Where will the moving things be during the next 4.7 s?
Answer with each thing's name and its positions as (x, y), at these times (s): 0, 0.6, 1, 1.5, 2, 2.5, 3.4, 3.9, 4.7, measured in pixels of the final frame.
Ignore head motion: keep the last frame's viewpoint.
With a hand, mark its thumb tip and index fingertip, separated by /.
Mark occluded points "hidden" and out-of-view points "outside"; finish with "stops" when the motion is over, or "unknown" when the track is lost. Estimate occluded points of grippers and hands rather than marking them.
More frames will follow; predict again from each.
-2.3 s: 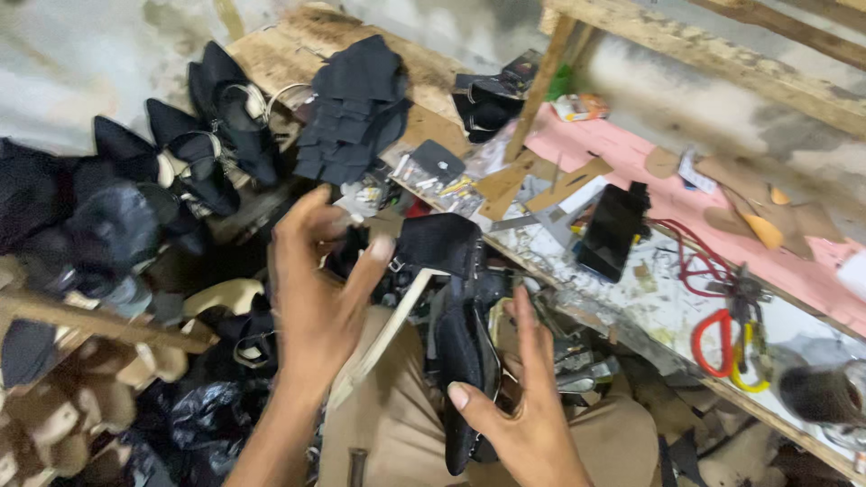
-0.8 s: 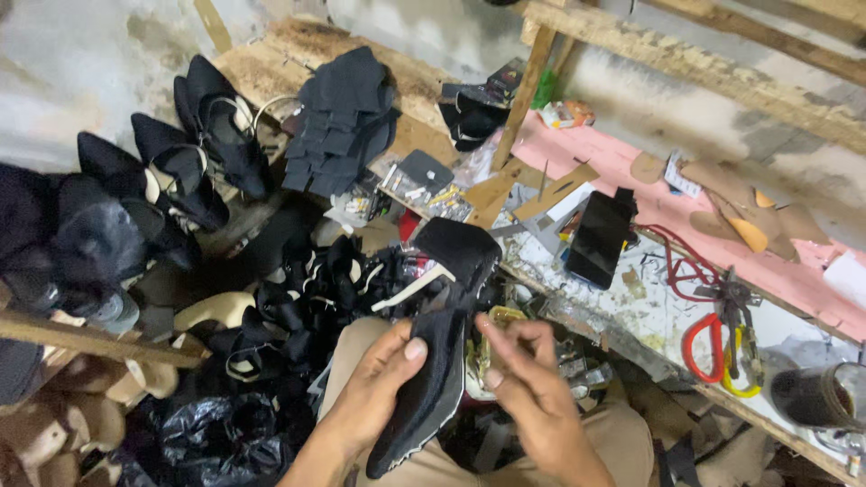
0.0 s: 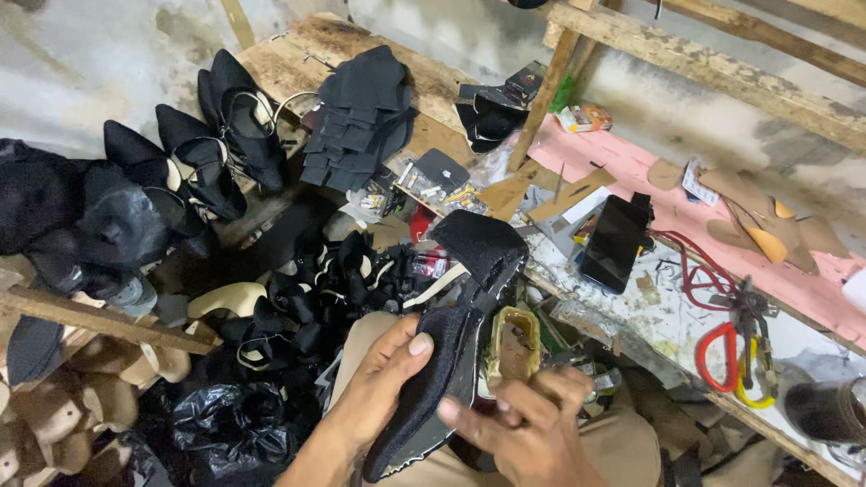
black pointed-toe shoe with ankle strap: (447, 345) (445, 349) (416, 344) (409, 338) (455, 337) (460, 339) (458, 342) (460, 300) (479, 332)
left hand: (425, 344)/(445, 330) (437, 330)/(457, 333) (392, 295)/(423, 308) (390, 278)/(415, 287) (449, 284)/(467, 293) (461, 280)/(473, 291) (461, 283)/(473, 292) (426, 291)/(461, 285) (457, 385)/(479, 312)
right hand: (487, 413)/(448, 408) (477, 416)/(451, 395) (522, 360)/(522, 317) (504, 369)/(532, 380) (497, 385)/(477, 367) (521, 366)/(500, 324) (471, 426)/(449, 420) (492, 385)/(513, 371) (514, 393)/(510, 336)

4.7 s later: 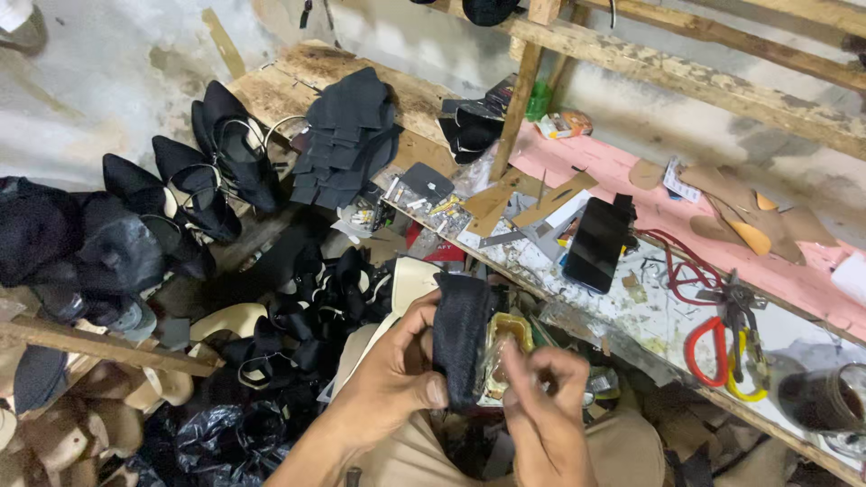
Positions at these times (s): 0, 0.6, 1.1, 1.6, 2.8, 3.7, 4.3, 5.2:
black pointed-toe shoe with ankle strap: (460, 338) (470, 345) (463, 356) (460, 361) (416, 350) (433, 391) (432, 402) (431, 402)
left hand: (436, 390)/(463, 319) (453, 375)/(471, 333) (428, 340)/(463, 348) (418, 332)/(458, 342) (377, 311)/(422, 318) (419, 406)/(442, 404) (412, 409)/(434, 414) (418, 359)/(433, 359)
right hand: (505, 398)/(496, 341) (509, 384)/(473, 376) (515, 367)/(477, 382) (515, 377)/(468, 379) (491, 389)/(509, 361) (517, 366)/(499, 316) (516, 386)/(494, 346) (484, 416)/(442, 396)

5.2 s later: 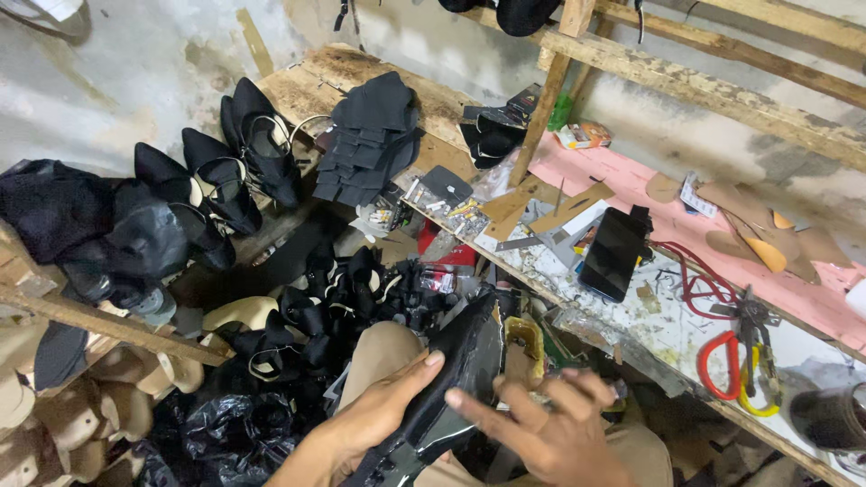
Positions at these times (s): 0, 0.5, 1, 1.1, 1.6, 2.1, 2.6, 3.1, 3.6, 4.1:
black pointed-toe shoe with ankle strap: (441, 399) (436, 392) (395, 370) (407, 375) (414, 368) (440, 385) (429, 369) (435, 347) (429, 300) (481, 259)
left hand: (431, 356)/(443, 358) (432, 339)/(455, 350) (389, 306)/(411, 332) (401, 310)/(424, 335) (395, 322)/(422, 328) (422, 339)/(453, 361) (422, 312)/(448, 335) (423, 289)/(451, 303) (405, 246)/(420, 243) (452, 197)/(461, 193)
right hand: (496, 413)/(456, 391) (473, 429)/(452, 389) (506, 380)/(519, 359) (493, 382)/(510, 344) (500, 388)/(529, 391) (516, 383)/(497, 327) (485, 406)/(425, 370) (486, 392)/(446, 348) (500, 372)/(457, 348) (575, 361)/(531, 318)

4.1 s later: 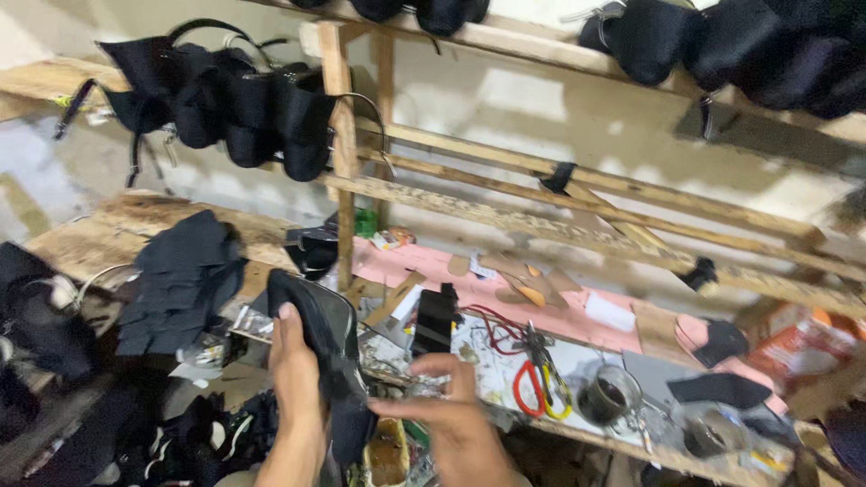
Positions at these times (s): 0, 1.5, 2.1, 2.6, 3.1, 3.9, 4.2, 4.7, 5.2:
black pointed-toe shoe with ankle strap: (329, 363) (843, 272) (806, 271) hidden hidden hidden hidden hidden hidden
black pointed-toe shoe with ankle strap: (47, 311) (47, 311) (47, 311) (47, 311) (47, 311) (47, 311) (39, 299) (134, 329) (353, 417)
left hand: (286, 313)/(297, 307) (401, 341)/(411, 298) (456, 277)/(456, 239) (702, 74)/outside (568, 169)/(571, 100) (76, 354)/(29, 310) (112, 315)/(58, 314) (156, 407)/(141, 436) (318, 473)/(326, 458)
right hand: (426, 425)/(374, 400) (827, 301)/outside (790, 297)/outside unknown

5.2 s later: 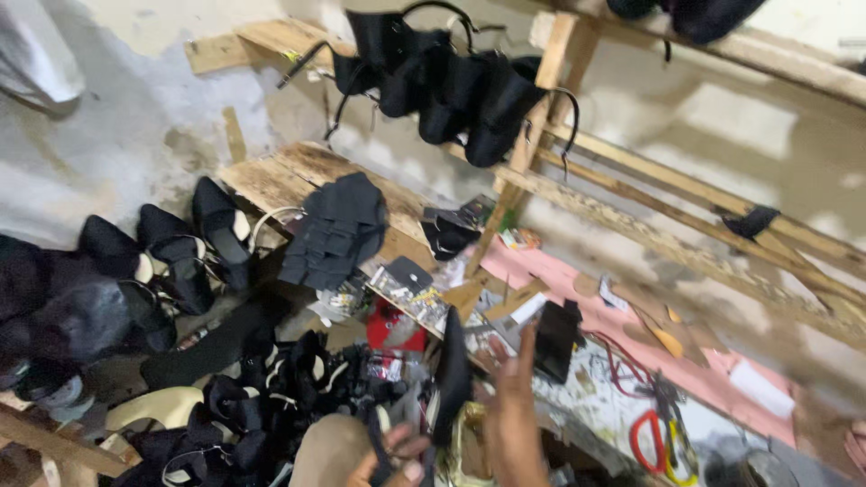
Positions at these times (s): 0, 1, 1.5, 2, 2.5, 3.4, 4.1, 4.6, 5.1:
black pointed-toe shoe with ankle strap: (444, 399) (426, 361) (460, 358) (470, 376) (480, 388) (454, 430) (464, 405) (446, 415) (438, 445)
left hand: (403, 438)/(409, 427) (384, 400)/(405, 393) (426, 412)/(445, 406) (430, 411)/(451, 408) (437, 407)/(456, 407) (426, 370)/(449, 398) (430, 357)/(438, 394) (418, 376)/(424, 353) (428, 388)/(438, 374)
right hand: (514, 370)/(528, 342) (474, 436)/(486, 432) (480, 456)/(466, 431) (477, 440)/(476, 424) (475, 463)/(472, 454) outside/(476, 465) (449, 468)/(558, 411) (442, 466)/(520, 419) (495, 446)/(477, 404)

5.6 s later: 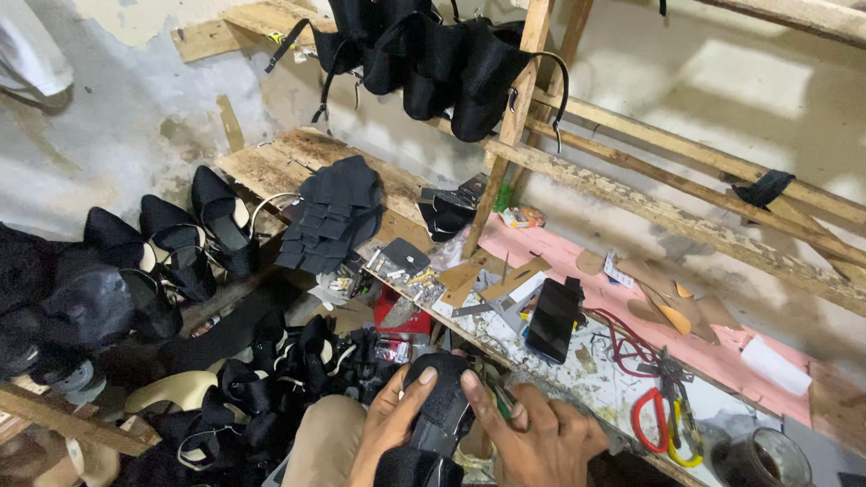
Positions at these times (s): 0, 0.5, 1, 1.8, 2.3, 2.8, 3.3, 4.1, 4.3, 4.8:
black pointed-toe shoe with ankle strap: (430, 430) (409, 452) (404, 448) (426, 435) (427, 436) (426, 446) (413, 449) (418, 422) (404, 427) (412, 414)
left hand: (428, 375)/(441, 369) (425, 391)/(427, 366) (418, 389)/(410, 374) (436, 370)/(441, 376) (438, 375)/(440, 382) (441, 385)/(450, 388) (427, 371)/(437, 372) (391, 393)/(405, 389) (377, 397)/(396, 392) (379, 402)/(392, 391)
right hand: (507, 422)/(468, 394) (491, 431)/(453, 395) (464, 451)/(487, 447) (475, 444)/(450, 404) (458, 448)/(464, 440) (485, 464)/(459, 426) (474, 456)/(453, 426) (478, 448)/(459, 432) (461, 458)/(478, 435) (456, 454)/(480, 449)

